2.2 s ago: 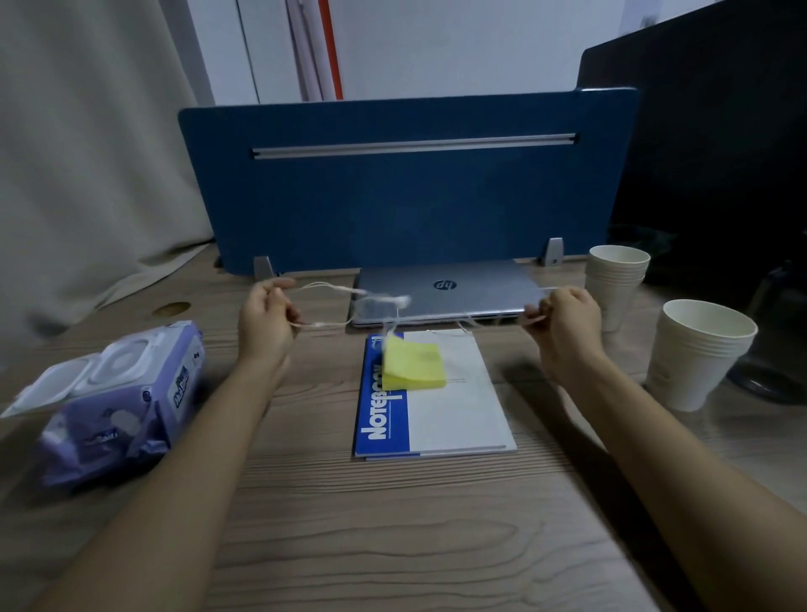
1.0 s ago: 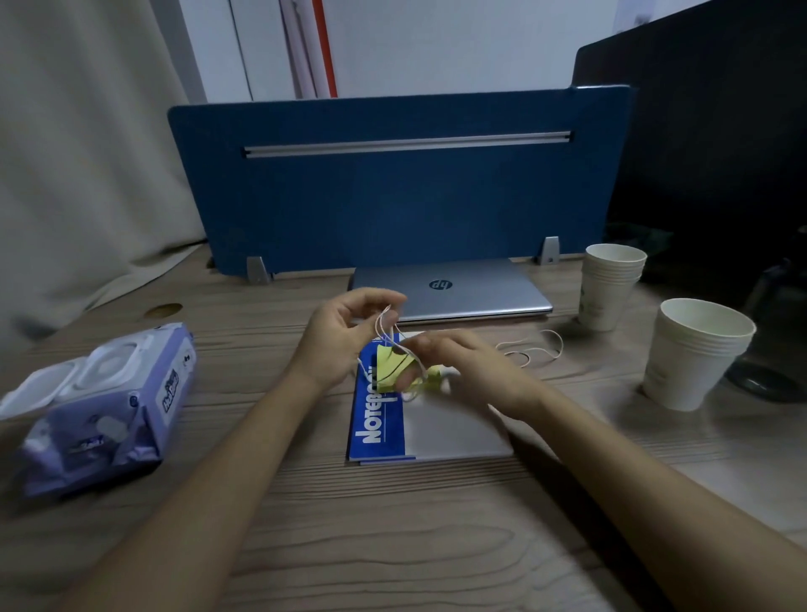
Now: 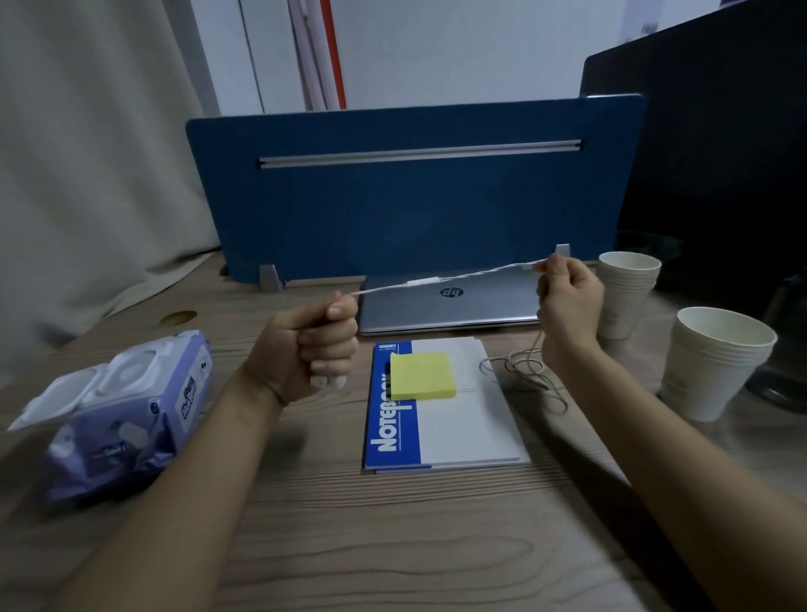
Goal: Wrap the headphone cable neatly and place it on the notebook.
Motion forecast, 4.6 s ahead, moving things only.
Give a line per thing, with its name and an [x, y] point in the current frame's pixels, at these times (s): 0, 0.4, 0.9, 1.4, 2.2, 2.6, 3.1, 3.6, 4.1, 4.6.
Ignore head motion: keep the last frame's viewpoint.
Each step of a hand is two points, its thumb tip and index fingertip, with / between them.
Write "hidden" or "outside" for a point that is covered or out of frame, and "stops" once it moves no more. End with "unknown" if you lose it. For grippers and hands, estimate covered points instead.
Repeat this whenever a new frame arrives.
white wired earphones: [441, 279] [401, 312] [346, 323] [403, 331] [346, 306] [376, 370] [410, 310] [305, 309] [393, 338] [348, 304]
left hand: [358, 301]/[353, 316] [379, 306]/[392, 315] [313, 289]/[315, 257] [371, 314]/[381, 333] [330, 288]/[349, 253] [363, 331]/[363, 292] [390, 321]/[398, 349] [279, 270]/[285, 258] [387, 316]/[400, 362] [342, 282]/[382, 273]
right hand: [553, 257]/[534, 268] [395, 339]/[390, 279] [394, 360]/[398, 369] [428, 316]/[435, 321] [425, 360]/[411, 358] [402, 383]/[397, 384] [479, 284]/[477, 289] [416, 377]/[402, 373] [449, 301]/[445, 302] [444, 336]/[442, 343]

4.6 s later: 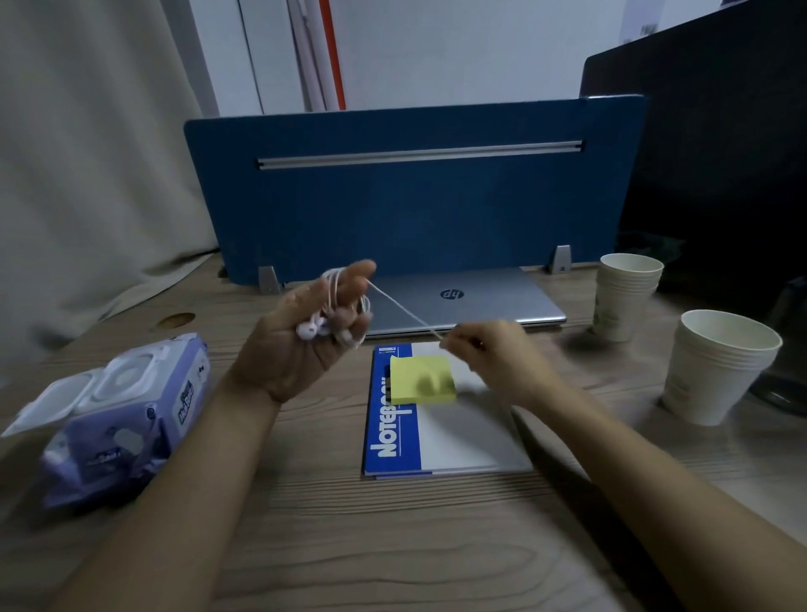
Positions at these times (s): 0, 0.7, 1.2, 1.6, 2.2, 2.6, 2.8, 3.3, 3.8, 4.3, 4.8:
white wired earphones: [347, 307] [364, 359] [362, 317] [304, 291] [369, 329] [387, 334] [366, 301] [295, 295] [375, 361] [389, 348] [395, 348]
left hand: [341, 285]/[382, 276] [368, 309]/[388, 337] [298, 256]/[356, 325] [221, 253]/[320, 249] [388, 329]/[379, 349] [382, 316]/[372, 353] [348, 281]/[351, 310] [284, 266]/[305, 260] [397, 322]/[397, 381] [393, 324]/[363, 349] [393, 316]/[375, 340]
right hand: [444, 339]/[442, 346] [408, 350]/[396, 353] [459, 303]/[459, 321] [418, 372]/[413, 377] [414, 345]/[417, 359] [457, 297]/[459, 312] [457, 303]/[457, 320] [401, 386]/[390, 391] [437, 318]/[431, 326] [426, 348]/[405, 344] [417, 348]/[401, 355]

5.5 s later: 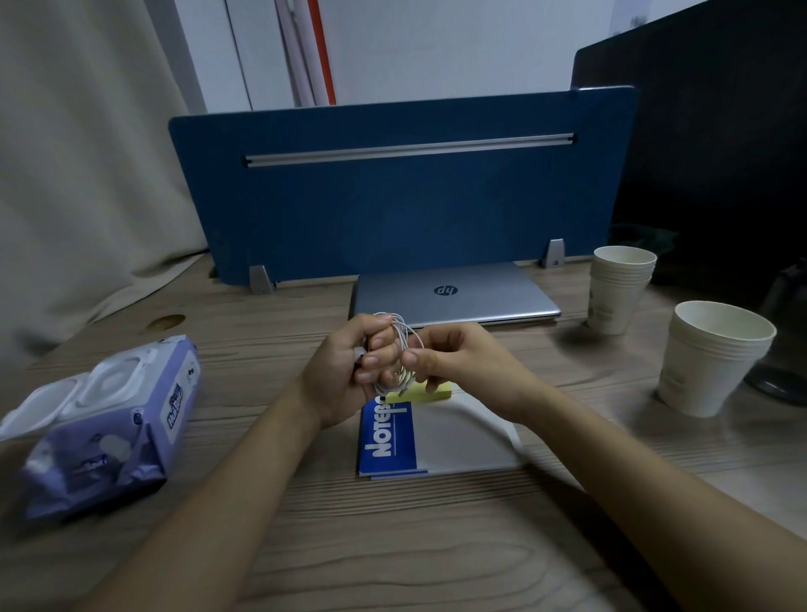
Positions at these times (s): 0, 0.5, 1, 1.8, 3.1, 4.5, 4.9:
white wired earphones: [396, 351] [393, 352] [415, 363] [427, 391] [425, 397] [414, 399] [415, 407]
left hand: [395, 316]/[378, 344] [395, 316]/[385, 345] [410, 337]/[408, 343] [420, 362]/[407, 366] [427, 373]/[414, 365] [410, 358]/[410, 362] [425, 372]/[415, 375]
right hand: [401, 356]/[397, 361] [406, 353]/[408, 364] [430, 358]/[430, 370] [437, 378]/[448, 382] [448, 354]/[441, 351] [475, 331]/[446, 340] [427, 378]/[436, 375]

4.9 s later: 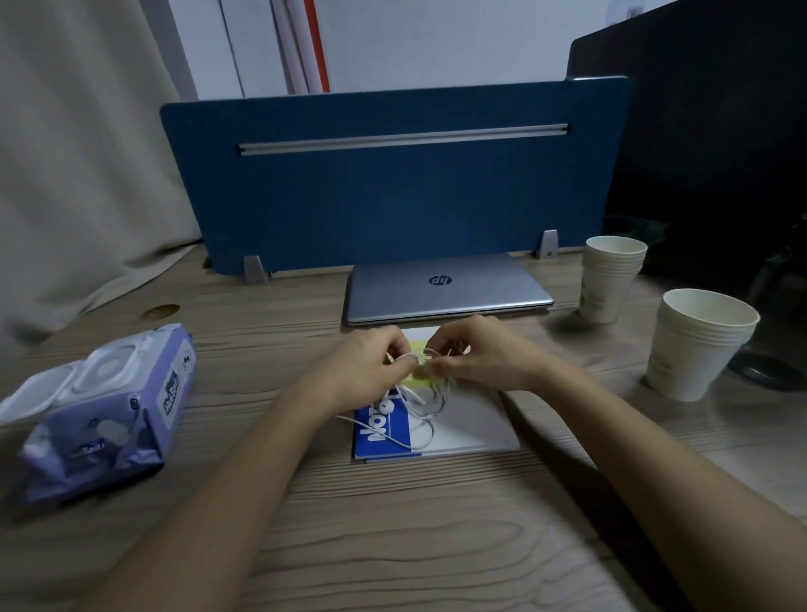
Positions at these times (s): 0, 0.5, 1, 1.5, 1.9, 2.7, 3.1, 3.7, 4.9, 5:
white wired earphones: [410, 394] [396, 327] [367, 295] [382, 316] [404, 340] [395, 320] [406, 341] [400, 322] [400, 334] [400, 336]
left hand: [420, 359]/[410, 363] [375, 282]/[387, 298] [349, 272]/[360, 263] [380, 312]/[386, 278] [404, 310]/[419, 349] [409, 322]/[416, 327] [411, 318]/[421, 340] [400, 305]/[408, 311] [419, 331]/[414, 319] [418, 330]/[415, 319]
right hand: [422, 365]/[430, 362] [419, 332]/[417, 341] [408, 349]/[395, 343] [401, 340]/[401, 360] [440, 293]/[442, 307] [404, 337]/[411, 356] [434, 303]/[428, 306] [421, 321]/[421, 325] stops

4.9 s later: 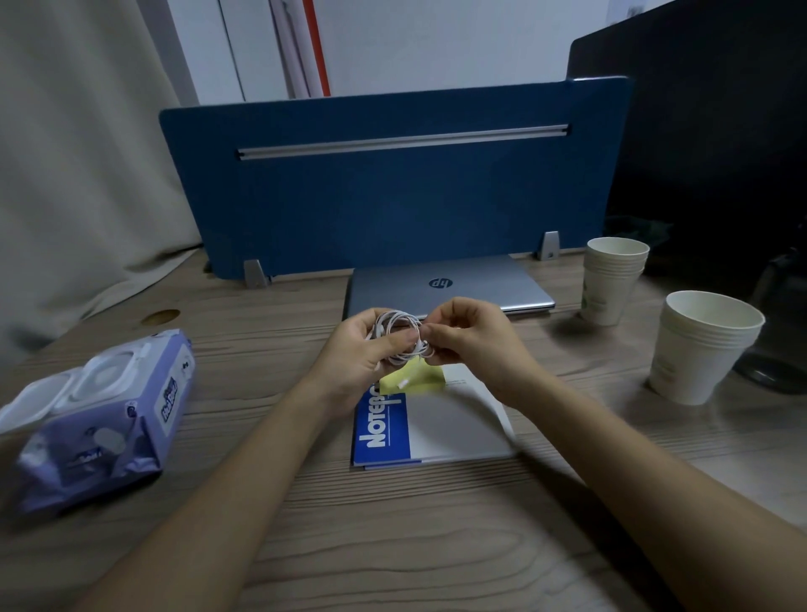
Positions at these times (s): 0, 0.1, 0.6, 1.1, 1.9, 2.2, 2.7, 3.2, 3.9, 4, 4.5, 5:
white wired earphones: [398, 338] [399, 340] [399, 341] [412, 339] [412, 362] [419, 374] [411, 388] [414, 389] [375, 392] [353, 398] [292, 398] [270, 392]
blue and white notebook with yellow sticky pad: [431, 397] [431, 397] [431, 397] [431, 397] [431, 397] [431, 397] [431, 397] [431, 397] [380, 400] [357, 403] [298, 404] [281, 399]
left hand: [417, 335]/[414, 323] [417, 335]/[414, 323] [412, 318]/[415, 325] [417, 329]/[411, 308] [413, 343]/[405, 337] [416, 354]/[407, 352] [422, 360]/[416, 361] [394, 334]/[396, 341] [326, 360]/[330, 365] [306, 368]/[310, 373] [279, 471]/[263, 375] [259, 450]/[243, 373]
right hand: [420, 330]/[426, 332] [420, 330]/[421, 334] [417, 337]/[419, 328] [430, 328]/[429, 301] [440, 348]/[436, 334] [446, 359]/[439, 350] [436, 370]/[435, 365] [448, 332]/[444, 341] [436, 363]/[439, 369] [418, 371]/[417, 374] [351, 461]/[363, 401] [314, 457]/[330, 404]

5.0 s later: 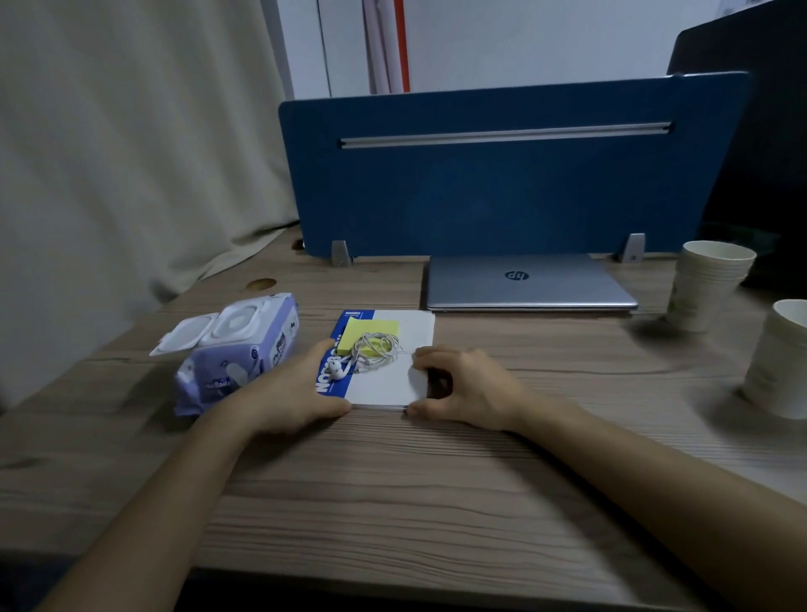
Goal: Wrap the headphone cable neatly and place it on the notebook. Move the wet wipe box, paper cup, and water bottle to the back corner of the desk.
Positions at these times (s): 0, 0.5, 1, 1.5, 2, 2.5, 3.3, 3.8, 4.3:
white wired earphones: [368, 352] [362, 328] [378, 291] [383, 280] stops
blue and white notebook with yellow sticky pad: [378, 358] [369, 332] [382, 296] [387, 284] stops
purple wet wipe pack: [240, 351] [240, 351] [240, 351] [240, 351] [240, 351] [228, 343] [244, 347] [243, 346] [251, 335]
left hand: [353, 401]/[340, 335] [345, 364]/[332, 321] [353, 317]/[355, 299] [351, 304]/[357, 289] [353, 330]/[357, 309] [265, 333]/[269, 314] [196, 315]/[155, 276] [243, 344]/[242, 317] [255, 366]/[243, 314]
right hand: [406, 410]/[414, 371] [389, 369]/[412, 359] [408, 317]/[417, 319] [413, 299]/[419, 302] [419, 325]/[424, 315] [355, 354]/[365, 342] [332, 358]/[345, 343] [332, 363]/[347, 352] [361, 339]/[369, 332]

